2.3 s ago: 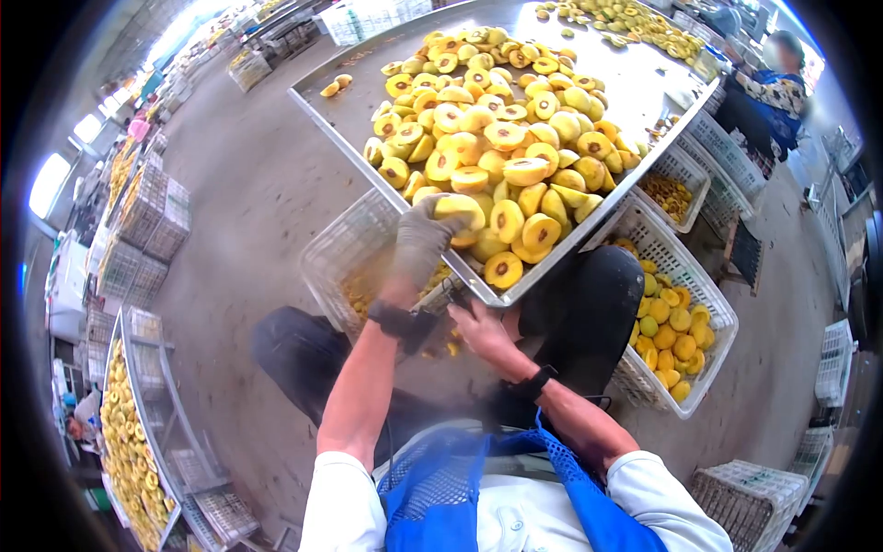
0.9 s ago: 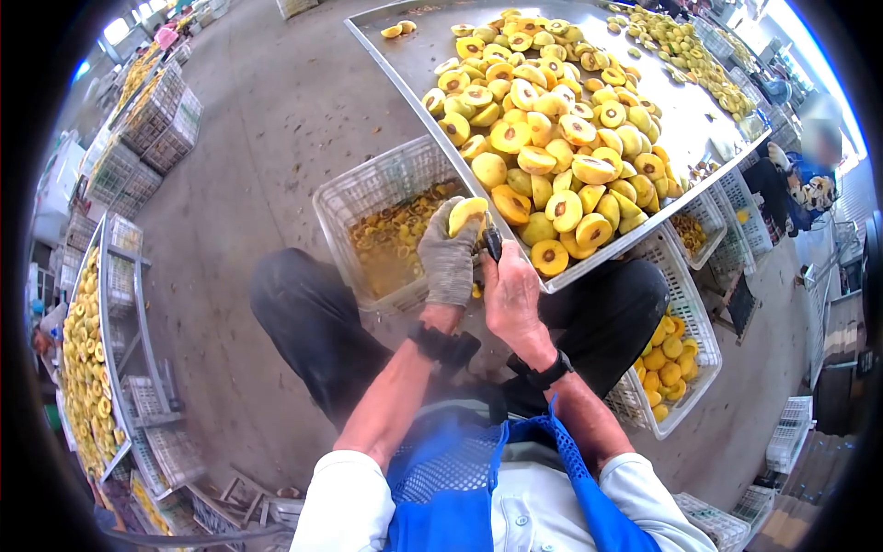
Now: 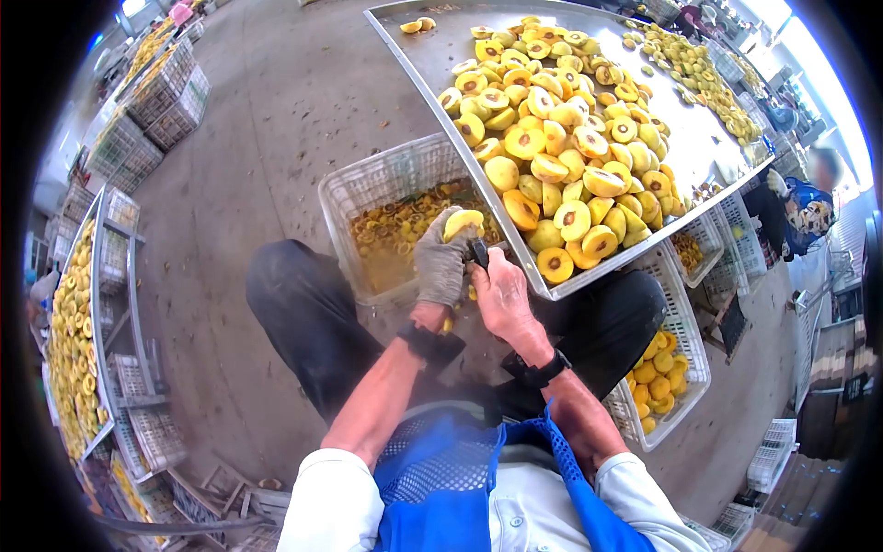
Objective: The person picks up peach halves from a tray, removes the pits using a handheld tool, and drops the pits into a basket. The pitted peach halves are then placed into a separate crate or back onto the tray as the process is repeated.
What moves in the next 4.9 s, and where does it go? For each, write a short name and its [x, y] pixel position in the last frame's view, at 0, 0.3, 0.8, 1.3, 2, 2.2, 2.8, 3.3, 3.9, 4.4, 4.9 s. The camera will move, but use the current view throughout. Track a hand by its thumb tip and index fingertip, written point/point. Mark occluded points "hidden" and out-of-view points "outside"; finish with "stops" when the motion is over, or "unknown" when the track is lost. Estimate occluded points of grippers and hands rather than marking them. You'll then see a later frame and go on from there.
black-handled pitting tool: [477, 250] [474, 254] [456, 251] [456, 234] [471, 269] [474, 272] [484, 283] [486, 282] [479, 278] [481, 284] [495, 264]
yellow peach half: [464, 225] [458, 230] [443, 230] [423, 227] [453, 207] [631, 244] hidden hidden hidden hidden hidden
orange-yellow peach half: [520, 210] [520, 210] [520, 210] [520, 210] [520, 210] [520, 210] [520, 210] [520, 210] [515, 210] [543, 240] [543, 240]
left hand: [469, 223]/[460, 205] [458, 233]/[455, 212] [447, 231]/[450, 218] [423, 221]/[428, 209] [441, 183]/[455, 193] [634, 226]/[629, 221] [535, 203]/[534, 166] [561, 179]/[547, 146] [532, 227]/[518, 179] [592, 194]/[580, 156] [609, 190]/[614, 166]
right hand: [476, 264]/[487, 263] [470, 267]/[484, 272] [454, 265]/[468, 278] [448, 244]/[454, 256] [463, 275]/[467, 278] [453, 299]/[470, 283] [477, 285]/[477, 292] [480, 285]/[480, 282] [473, 281]/[476, 280] [475, 289]/[482, 273] [482, 284]/[484, 276]

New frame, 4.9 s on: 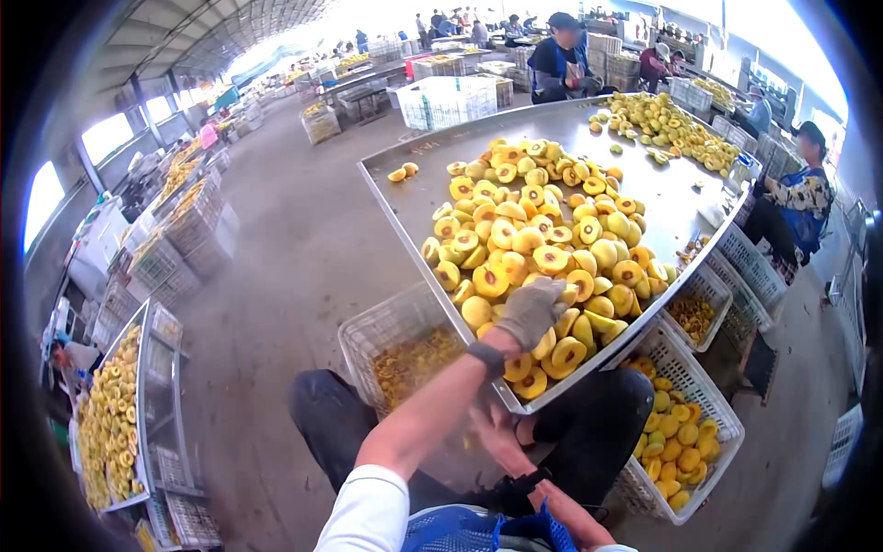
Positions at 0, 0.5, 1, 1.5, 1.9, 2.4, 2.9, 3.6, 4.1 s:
black-handled pitting tool: [473, 390] [474, 368] [456, 343] [449, 350] [443, 360] [449, 369] [442, 386] [439, 389] [446, 392]
yellow peach half: [563, 293] [446, 347] [434, 355] [421, 346] [428, 349] [437, 350] [435, 363] [430, 374] [440, 376]
left hand: [563, 303]/[564, 279] [441, 364]/[434, 334] [429, 357]/[431, 334] [417, 344]/[417, 329] [425, 349]/[417, 330] [437, 356]/[420, 336] [427, 370]/[421, 356] [427, 372]/[420, 351] [437, 376]/[429, 357]
right hand: [471, 406]/[477, 399] [465, 370]/[458, 378] [443, 352]/[448, 351] [443, 357]/[451, 356] [441, 371]/[450, 367] [455, 383]/[461, 382] [441, 398]/[450, 394] [438, 405]/[453, 405] [447, 402]/[457, 399]

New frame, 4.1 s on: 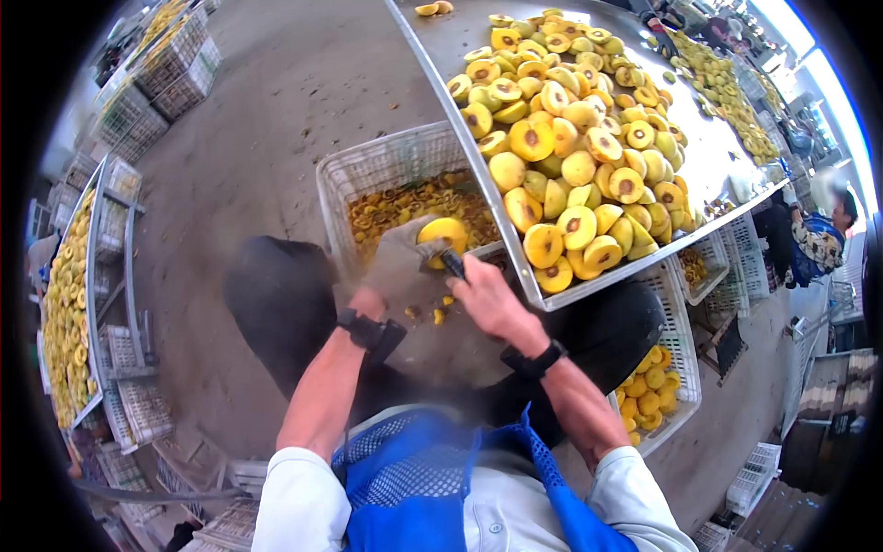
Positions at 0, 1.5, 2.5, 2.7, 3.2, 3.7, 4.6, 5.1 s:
black-handled pitting tool: [453, 262] [461, 229] [463, 267] [457, 269] [462, 268] [521, 237] [523, 237] [511, 238]
yellow peach half: [443, 239] [416, 216] [697, 369] hidden hidden hidden hidden hidden
yellow peach half: hidden hidden hidden [553, 144] [569, 133] [495, 175] [502, 210] [501, 208]
left hand: [444, 240]/[437, 213] [407, 204]/[414, 204] [601, 192]/[589, 151] [550, 151]/[565, 111] [569, 136]/[573, 109] [489, 168]/[496, 159] [509, 208]/[495, 178] [504, 214]/[494, 173]
right hand: [452, 275]/[464, 274] [460, 237]/[459, 248] [452, 273]/[456, 283] [450, 273]/[452, 280] [452, 274]/[455, 283] [510, 251]/[521, 252] [522, 252]/[534, 252] [516, 263]/[525, 257]

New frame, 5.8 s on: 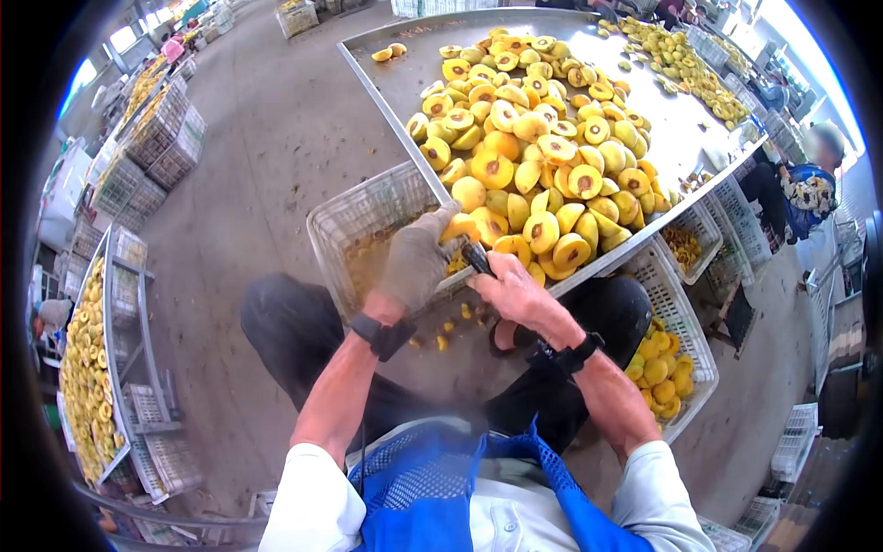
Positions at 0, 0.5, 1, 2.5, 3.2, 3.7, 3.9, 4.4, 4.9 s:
black-handled pitting tool: [476, 257] [471, 258] [468, 251] [414, 249] [445, 251] [433, 251] [433, 248] [436, 263] hidden
yellow peach half: [459, 230] [459, 232] [453, 226] [414, 231] [441, 232] [437, 232] [434, 234] [391, 226] [427, 154]
left hand: [457, 238]/[454, 200] [459, 240]/[454, 205] [453, 234]/[441, 196] [404, 221]/[407, 212] [421, 221]/[419, 216] [421, 223]/[424, 219] [422, 225]/[425, 228] [374, 214]/[380, 217] [414, 146]/[416, 145]
right hand: [474, 275]/[485, 278] [475, 278]/[484, 270] [464, 270]/[478, 272] [403, 263]/[415, 269] [434, 255]/[433, 260] [425, 258]/[431, 263] [423, 263]/[433, 269] [422, 268]/[432, 275] [436, 265]/[433, 263]

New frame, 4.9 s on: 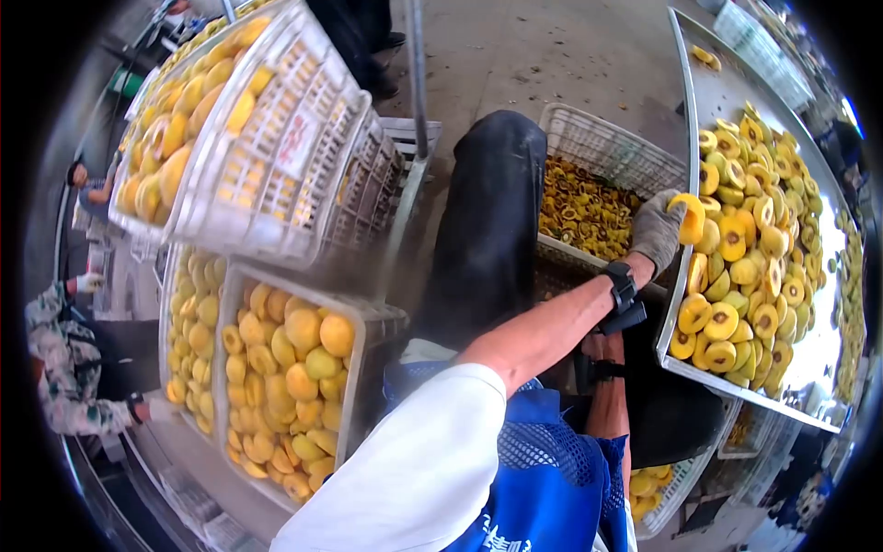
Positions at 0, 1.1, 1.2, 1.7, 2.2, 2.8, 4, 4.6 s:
black-handled pitting tool: hidden [581, 357] [575, 369] [558, 366] [541, 363] [537, 375] [553, 394] [617, 362]
yellow peach half: [686, 217] [673, 354] [664, 373] [633, 417] outside hidden hidden hidden
yellow peach half: hidden hidden hidden hidden hidden [732, 344] [524, 353] [598, 325]
left hand: [683, 198]/[683, 195] [673, 343]/[676, 330] [664, 363]/[668, 347] [634, 416]/[643, 399] outside/[727, 543] [713, 349]/[719, 341] [519, 346]/[545, 326] [600, 332]/[623, 288]
right hand: [601, 296]/[600, 290] [578, 406]/[579, 399] [571, 414]/[573, 407] [536, 385]/[542, 379] [529, 371]/[536, 367] [523, 368]/[526, 367] [533, 401]/[534, 406] [604, 347]/[602, 347]

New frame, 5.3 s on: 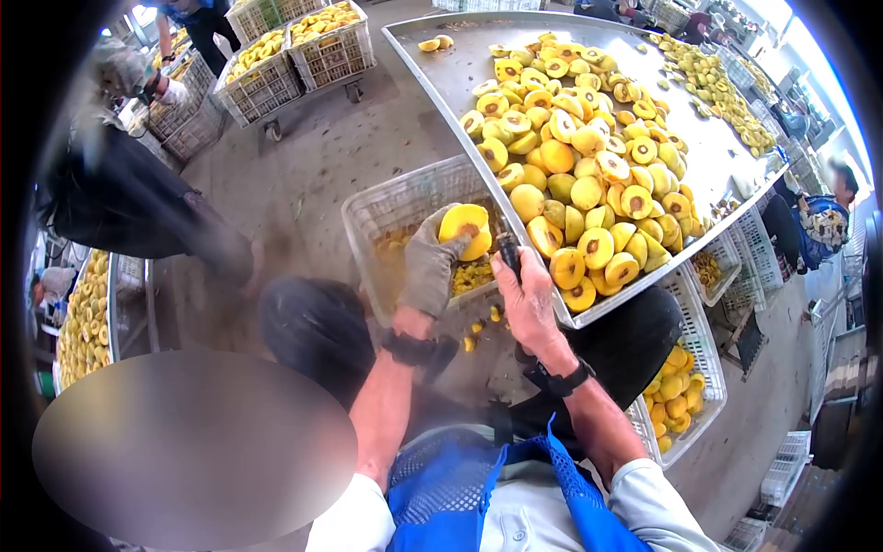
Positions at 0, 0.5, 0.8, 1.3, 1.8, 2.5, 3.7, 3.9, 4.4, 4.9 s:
black-handled pitting tool: [508, 253] [502, 252] [502, 252] [496, 261] [497, 273] [481, 279] [482, 259] [490, 288] [484, 292] [478, 301]
yellow peach half: [465, 230] [475, 232] [479, 230] [477, 233] [484, 242] [470, 254] [444, 248] [445, 246] [726, 307] hidden
left hand: [472, 226]/[463, 205] [485, 229]/[470, 209] [491, 229]/[468, 211] [483, 235]/[465, 217] [489, 245]/[477, 219] [475, 257]/[471, 227] [437, 235]/[441, 230] [448, 237]/[445, 227] [718, 296]/[719, 265] [525, 200]/[551, 182]
right hand: [500, 257]/[506, 258] [496, 264]/[509, 264] [499, 271]/[512, 266] [495, 282]/[505, 277] [501, 291]/[512, 286] [483, 289]/[488, 288] [482, 260]/[485, 270] [483, 289]/[485, 299] [472, 299]/[479, 307] [468, 307]/[473, 317]

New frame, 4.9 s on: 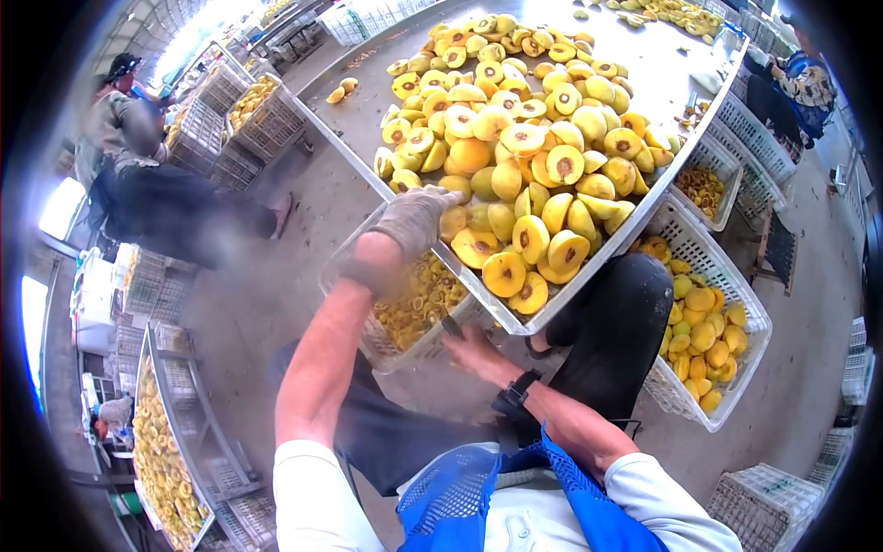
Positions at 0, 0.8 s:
black-handled pitting tool: [451, 326] [420, 291]
yellow peach half: [450, 221] [393, 259]
left hand: [438, 222]/[458, 191] [378, 276]/[368, 248]
right hand: [441, 335]/[452, 342] [423, 291]/[412, 308]

